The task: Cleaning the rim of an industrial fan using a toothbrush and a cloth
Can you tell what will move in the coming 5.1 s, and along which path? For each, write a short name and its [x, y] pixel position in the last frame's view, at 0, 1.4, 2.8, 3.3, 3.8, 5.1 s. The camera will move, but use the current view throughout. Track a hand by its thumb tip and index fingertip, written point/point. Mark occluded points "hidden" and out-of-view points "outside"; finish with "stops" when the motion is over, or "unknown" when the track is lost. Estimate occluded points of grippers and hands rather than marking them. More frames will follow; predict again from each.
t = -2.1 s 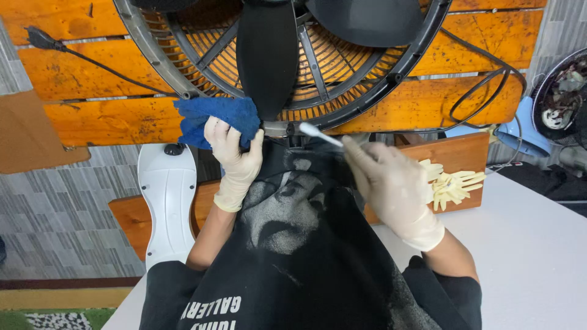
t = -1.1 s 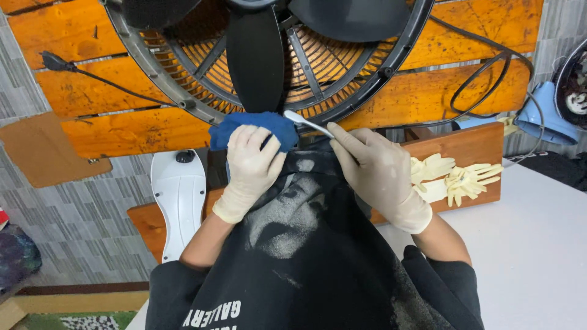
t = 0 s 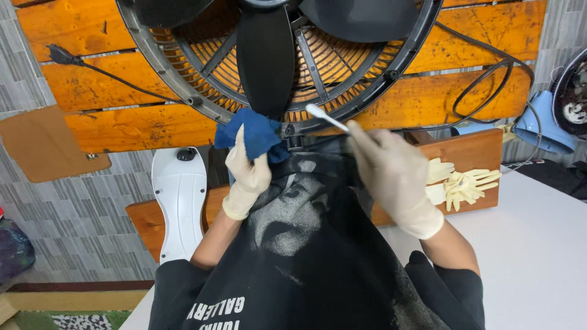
toothbrush: [338, 124] [328, 96] [323, 134] [320, 121] [326, 110] [299, 84]
blue cloth: [251, 134] [262, 130] [254, 118] [253, 120] [255, 118] [259, 117]
black fan blades: [267, 23] [266, 10] [263, 14] stops
left hand: [258, 140]/[262, 130] [268, 140]/[269, 125] [264, 126]/[268, 111] stops
right hand: [355, 137]/[349, 127] [342, 113]/[337, 95] [354, 138]/[332, 137] [351, 114]/[322, 111] [350, 97]/[325, 97] [331, 78]/[342, 88]

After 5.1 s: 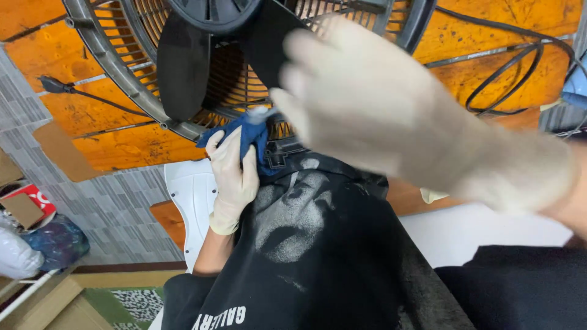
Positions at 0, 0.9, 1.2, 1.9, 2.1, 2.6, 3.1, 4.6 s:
toothbrush: [273, 111] [294, 156] [288, 157] [313, 135] [306, 134] [324, 133] [259, 144] [250, 159]
blue cloth: [244, 138] [235, 131] [237, 130] [234, 130] [233, 132] [237, 130] [238, 146] [191, 140]
left hand: [248, 146]/[255, 128] [249, 140]/[254, 119] [250, 143]/[251, 125] [243, 142]/[248, 118] [240, 140]/[249, 117] [243, 140]/[249, 116] [240, 179]/[243, 133] [192, 145]/[193, 134]
right hand: [310, 100]/[323, 110] [322, 180]/[303, 159] [311, 181]/[296, 164] [360, 131]/[317, 127] [338, 126]/[311, 130] [365, 131]/[331, 126] [292, 171]/[274, 138] [285, 181]/[263, 161]

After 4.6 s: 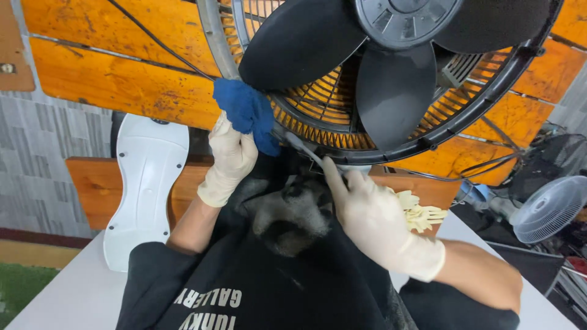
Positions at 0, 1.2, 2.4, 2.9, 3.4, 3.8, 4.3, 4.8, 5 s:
toothbrush: [312, 156] [281, 148] [284, 139] [265, 131] [268, 139] [263, 128] [272, 134] [264, 128] [273, 139]
blue cloth: [247, 112] [221, 117] [181, 127] [231, 114] [232, 116] [235, 117] stops
left hand: [246, 119]/[252, 107] [211, 126]/[194, 108] [156, 117]/[113, 107] [209, 116]/[202, 93] [218, 116]/[213, 95] [223, 116]/[218, 89] [223, 117]/[218, 94] stops
right hand: [343, 188]/[328, 163] [305, 188]/[290, 154] [297, 176]/[296, 149] [276, 163]/[275, 138] [282, 172]/[275, 145] [280, 157]/[271, 133] [283, 157]/[277, 134] [282, 164]/[272, 137] [293, 176]/[283, 147]

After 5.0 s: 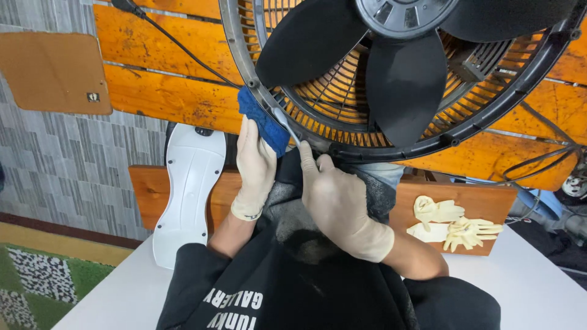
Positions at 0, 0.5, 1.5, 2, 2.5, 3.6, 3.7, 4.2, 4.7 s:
toothbrush: [293, 135] [292, 130] [293, 133] [290, 136] [293, 164] [295, 126] [298, 116] [281, 104] [328, 153]
blue cloth: [263, 121] [262, 119] [278, 134] [277, 134] [250, 130] [274, 127] [275, 129] [275, 129] [269, 123]
left hand: [251, 120]/[250, 101] [247, 119]/[246, 100] [263, 112]/[274, 112] [263, 110]/[261, 93] [228, 120]/[229, 101] [257, 104]/[256, 91] [258, 106]/[256, 92] [265, 114]/[257, 102] [270, 105]/[258, 89]
right hand: [313, 170]/[302, 143] [312, 154]/[299, 137] [305, 158]/[302, 135] [311, 157]/[297, 138] [309, 192]/[300, 175] [313, 148]/[307, 129] [320, 135]/[311, 118] [305, 121]/[292, 112] [351, 174]/[342, 164]

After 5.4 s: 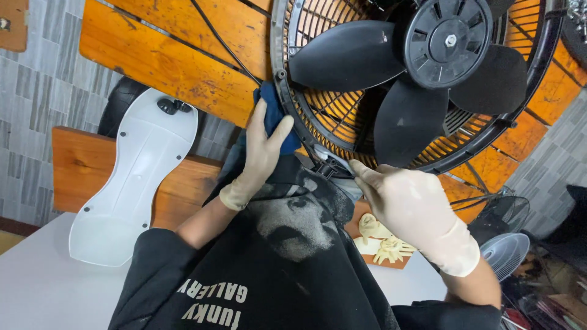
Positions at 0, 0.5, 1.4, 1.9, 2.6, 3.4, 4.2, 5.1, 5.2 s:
toothbrush: [343, 162] [338, 152] [411, 186] [443, 178] [422, 209] [435, 184] [431, 170] [437, 171] [460, 171]
blue cloth: [278, 119] [302, 155] [368, 184] [391, 186] [390, 192] [381, 186] [382, 185] stops
left hand: [293, 115]/[264, 90] [305, 148]/[309, 128] [371, 166]/[372, 153] [394, 167]/[392, 176] [387, 168]/[403, 177] [384, 173]/[378, 161] [381, 167]/[381, 162] [398, 167]/[388, 163] [391, 167]/[381, 163]
right hand: [363, 179]/[357, 168] [357, 195]/[350, 150] [439, 224]/[420, 187] [464, 209]/[452, 182] [431, 231]/[429, 205] [464, 209]/[449, 195] [458, 196]/[441, 169] [467, 197]/[450, 176] [490, 196]/[472, 175]

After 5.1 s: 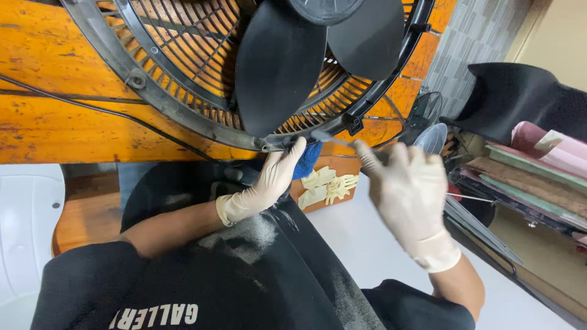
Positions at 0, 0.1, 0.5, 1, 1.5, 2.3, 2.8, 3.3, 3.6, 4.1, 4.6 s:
toothbrush: [349, 144] [370, 139] [356, 150] [363, 152] [354, 155] [343, 191] [365, 184] [385, 142] [386, 142] [379, 144] [377, 148]
blue cloth: [307, 159] [308, 158] [308, 159] [303, 159] [304, 159] [314, 168] [314, 175] [305, 163] [314, 170] stops
left hand: [313, 141]/[304, 134] [306, 142]/[297, 135] [307, 138]/[298, 133] [295, 155]/[296, 132] [301, 158]/[300, 129] [308, 143]/[321, 139] [316, 162]/[322, 161] [317, 149]/[314, 142] [325, 172]/[327, 155] [340, 151]/[314, 141] [329, 141]/[313, 139]
right hand: [382, 164]/[361, 148] [402, 158]/[381, 141] [379, 176]/[361, 153] [391, 176]/[372, 160] [380, 179]/[363, 164] [365, 199]/[350, 194] [385, 192]/[373, 187] [406, 161]/[397, 145] [414, 149]/[401, 139] [405, 160]/[390, 144] [400, 165]/[387, 148]

